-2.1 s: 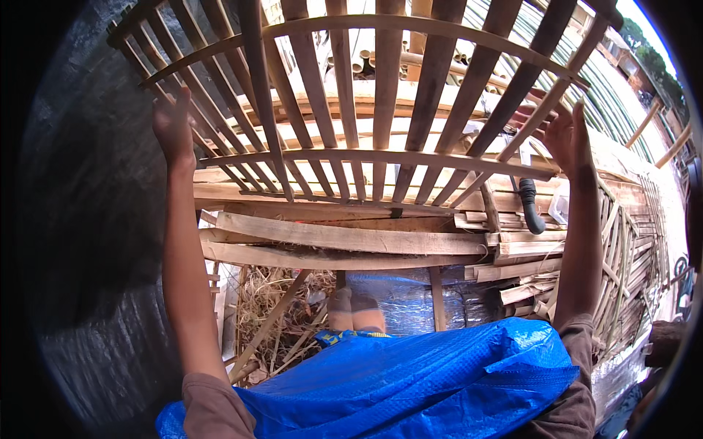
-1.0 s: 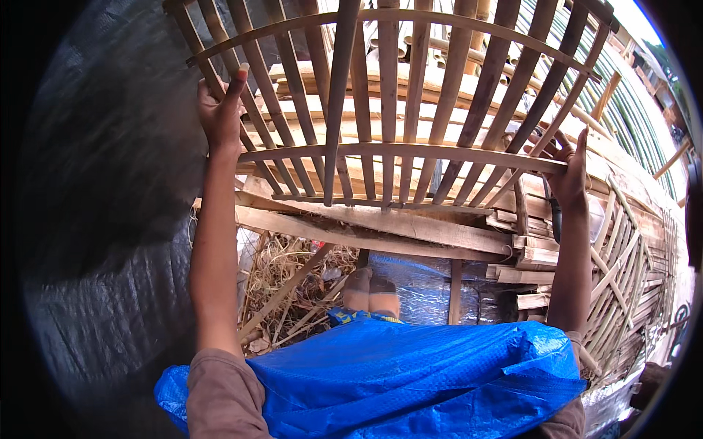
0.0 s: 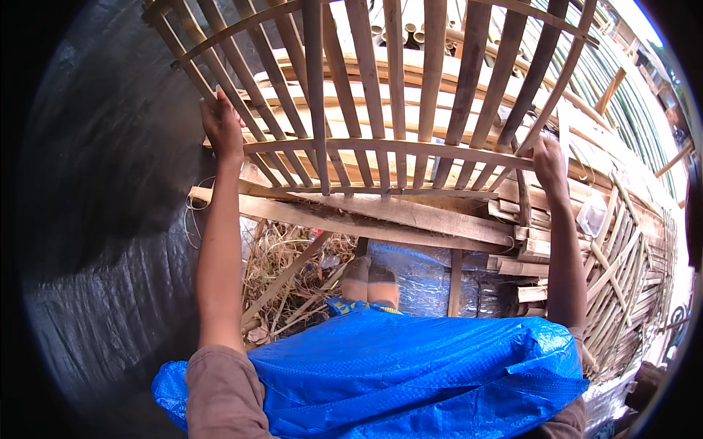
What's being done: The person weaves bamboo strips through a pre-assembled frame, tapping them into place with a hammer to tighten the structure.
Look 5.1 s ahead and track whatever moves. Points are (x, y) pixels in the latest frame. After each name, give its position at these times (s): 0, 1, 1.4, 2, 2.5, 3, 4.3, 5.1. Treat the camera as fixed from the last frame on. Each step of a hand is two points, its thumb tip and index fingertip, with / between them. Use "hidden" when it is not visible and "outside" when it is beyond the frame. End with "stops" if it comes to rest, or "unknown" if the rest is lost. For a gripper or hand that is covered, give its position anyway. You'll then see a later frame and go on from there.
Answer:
slatted bamboo frame with diagonal brace: (379, 77) (372, 90) (378, 84) (389, 73) (389, 75) (389, 74) (393, 147) (396, 162)
long wide bamboo strip: (387, 146) (384, 151) (389, 151) (398, 150) (403, 153) (400, 153) (394, 191) (391, 206)
left hand: (220, 90)/(224, 99) (222, 105)/(226, 96) (220, 106)/(232, 103) (216, 112)/(227, 108) (219, 110)/(228, 105) (218, 112)/(225, 110) (287, 120)/(286, 127) (273, 157)/(268, 155)
right hand: (533, 130)/(528, 145) (535, 108)/(520, 118) (542, 115)/(524, 118) (570, 127)/(534, 128) (588, 127)/(539, 113) (575, 127)/(526, 120) (507, 145)/(500, 154) (482, 199)/(493, 180)

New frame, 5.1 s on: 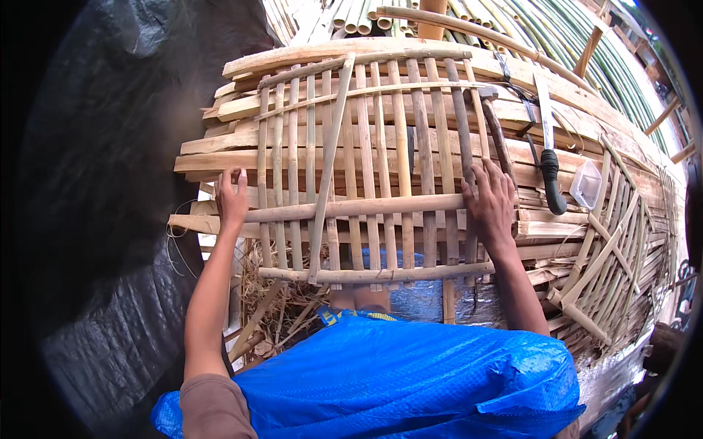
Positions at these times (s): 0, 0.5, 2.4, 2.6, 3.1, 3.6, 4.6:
long wide bamboo strip: (368, 206) (382, 211) (386, 211) stops
left hand: (243, 172)/(239, 170) (235, 183)/(246, 193) (246, 189)/(249, 195) stops
right hand: (465, 186)/(476, 164) (509, 214)/(522, 204) stops

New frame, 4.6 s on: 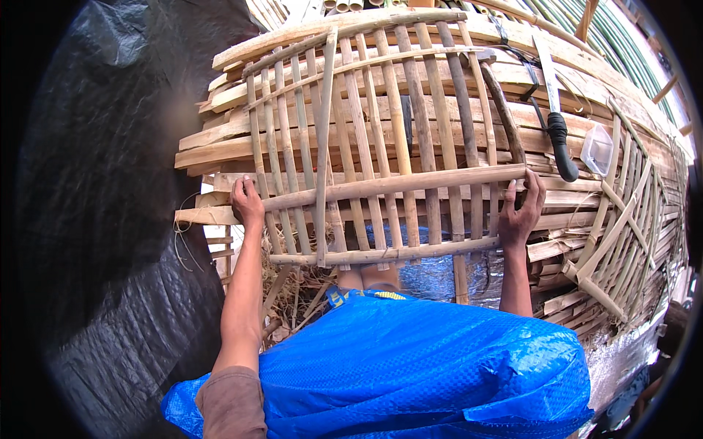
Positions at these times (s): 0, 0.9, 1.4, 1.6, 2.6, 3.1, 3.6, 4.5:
slatted bamboo frame with diagonal brace: (364, 137) (363, 137) (363, 137) (363, 136) (368, 145) (362, 145) (326, 141) (320, 151)
long wide bamboo strip: (388, 185) (387, 184) (387, 185) (388, 184) (378, 196) (375, 196) (385, 181) (609, 93)
left hand: (246, 177)/(248, 182) (245, 177)/(248, 183) (244, 177)/(249, 183) (244, 177)/(249, 183) (337, 141)/(323, 138) (328, 138)/(313, 132) (280, 132)/(268, 124) (279, 132)/(267, 127)
right hand: (515, 184)/(528, 169) (515, 183)/(528, 169) (515, 183)/(527, 169) (512, 186)/(529, 167) (497, 187)/(489, 175) (493, 189)/(488, 175) (529, 164)/(526, 159) (640, 225)/(644, 217)

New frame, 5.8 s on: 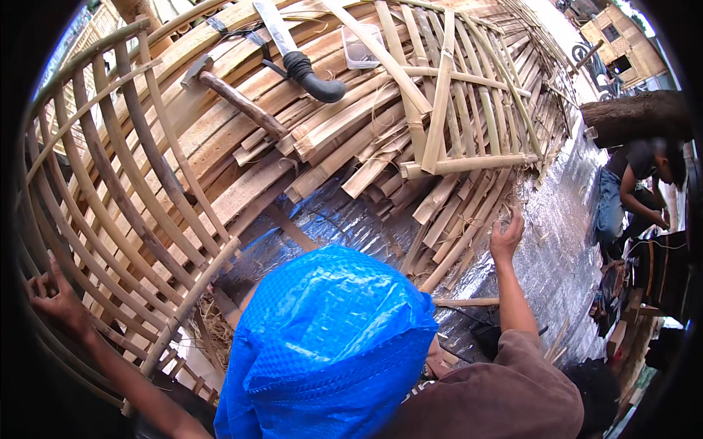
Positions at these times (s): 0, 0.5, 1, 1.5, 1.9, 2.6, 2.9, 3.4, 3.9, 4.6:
slatted bamboo frame with diagonal brace: (115, 214) (137, 202) (138, 200) (153, 193) (151, 190) (149, 203) stops
shorter split bamboo strip: (464, 302) (464, 302) (451, 291) (502, 217) (396, 106) (164, 230) (165, 232) (172, 238) (166, 181) (152, 189)
left hand: (52, 257)/(40, 271) (88, 221)/(74, 240) (100, 219)/(87, 231) (113, 220)/(95, 217) (124, 199)/(114, 192) (98, 208)/(108, 201) (97, 209)/(107, 204) (104, 214)/(112, 210) (122, 210)/(125, 200) (196, 234)/(180, 219)
right hand: (498, 222)/(512, 207) (495, 255)/(512, 238) (469, 302)/(475, 296) (499, 255)/(502, 255) (417, 148)/(393, 169) (222, 228)/(235, 264) (230, 230)/(238, 267) (230, 236)/(233, 266) (208, 209)/(208, 192) (184, 202)/(176, 185)

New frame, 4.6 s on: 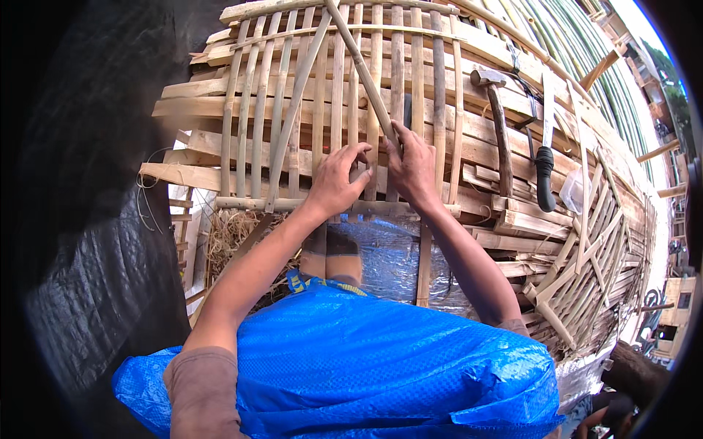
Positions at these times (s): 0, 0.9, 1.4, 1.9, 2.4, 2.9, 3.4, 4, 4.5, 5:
shorter split bamboo strip: (376, 101) (383, 96) (383, 95) (385, 102) (385, 101) (385, 100) (386, 99) (385, 99) (387, 108) (388, 109)
left hand: (370, 173)/(369, 147) (386, 193)/(388, 142) (382, 194)/(386, 146) (380, 189)/(377, 146) (378, 184)/(381, 153) (379, 184)/(384, 164) (366, 156)/(362, 131) (271, 136)/(244, 107) (368, 173)/(372, 135) (401, 189)/(400, 146)
right hand: (388, 142)/(394, 123) (393, 149)/(398, 122) (395, 148)/(398, 122) (392, 142)/(397, 122) (389, 150)/(396, 124) (389, 153)/(398, 120) (391, 150)/(400, 122) (391, 150)/(400, 122) (396, 146)/(400, 126) (406, 167)/(409, 147)

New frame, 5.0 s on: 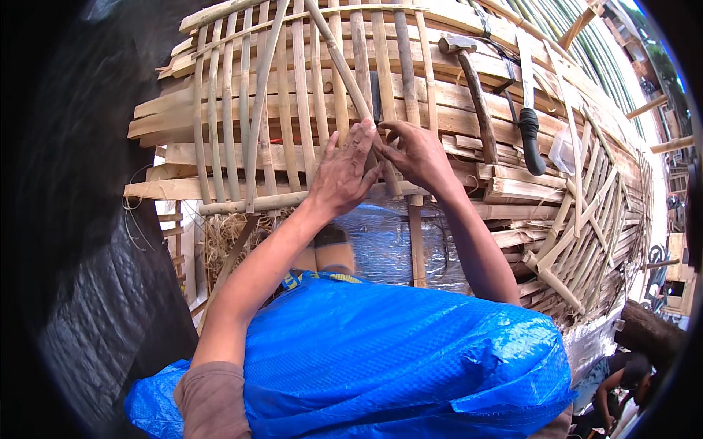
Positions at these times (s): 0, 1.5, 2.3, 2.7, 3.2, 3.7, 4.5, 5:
left hand: (380, 169)/(372, 126) (380, 163)/(375, 128) (381, 169)/(379, 131) (382, 169)/(368, 124) (386, 171)/(374, 124) (384, 171)/(371, 125) (351, 179)/(355, 153) (379, 203)/(386, 181)
right hand: (382, 147)/(383, 126) (386, 202)/(385, 169) (390, 200)/(389, 176) (391, 199)/(401, 164) (427, 215)/(432, 202) (412, 220)/(414, 210) (411, 221)/(412, 211) (427, 215)/(427, 205)

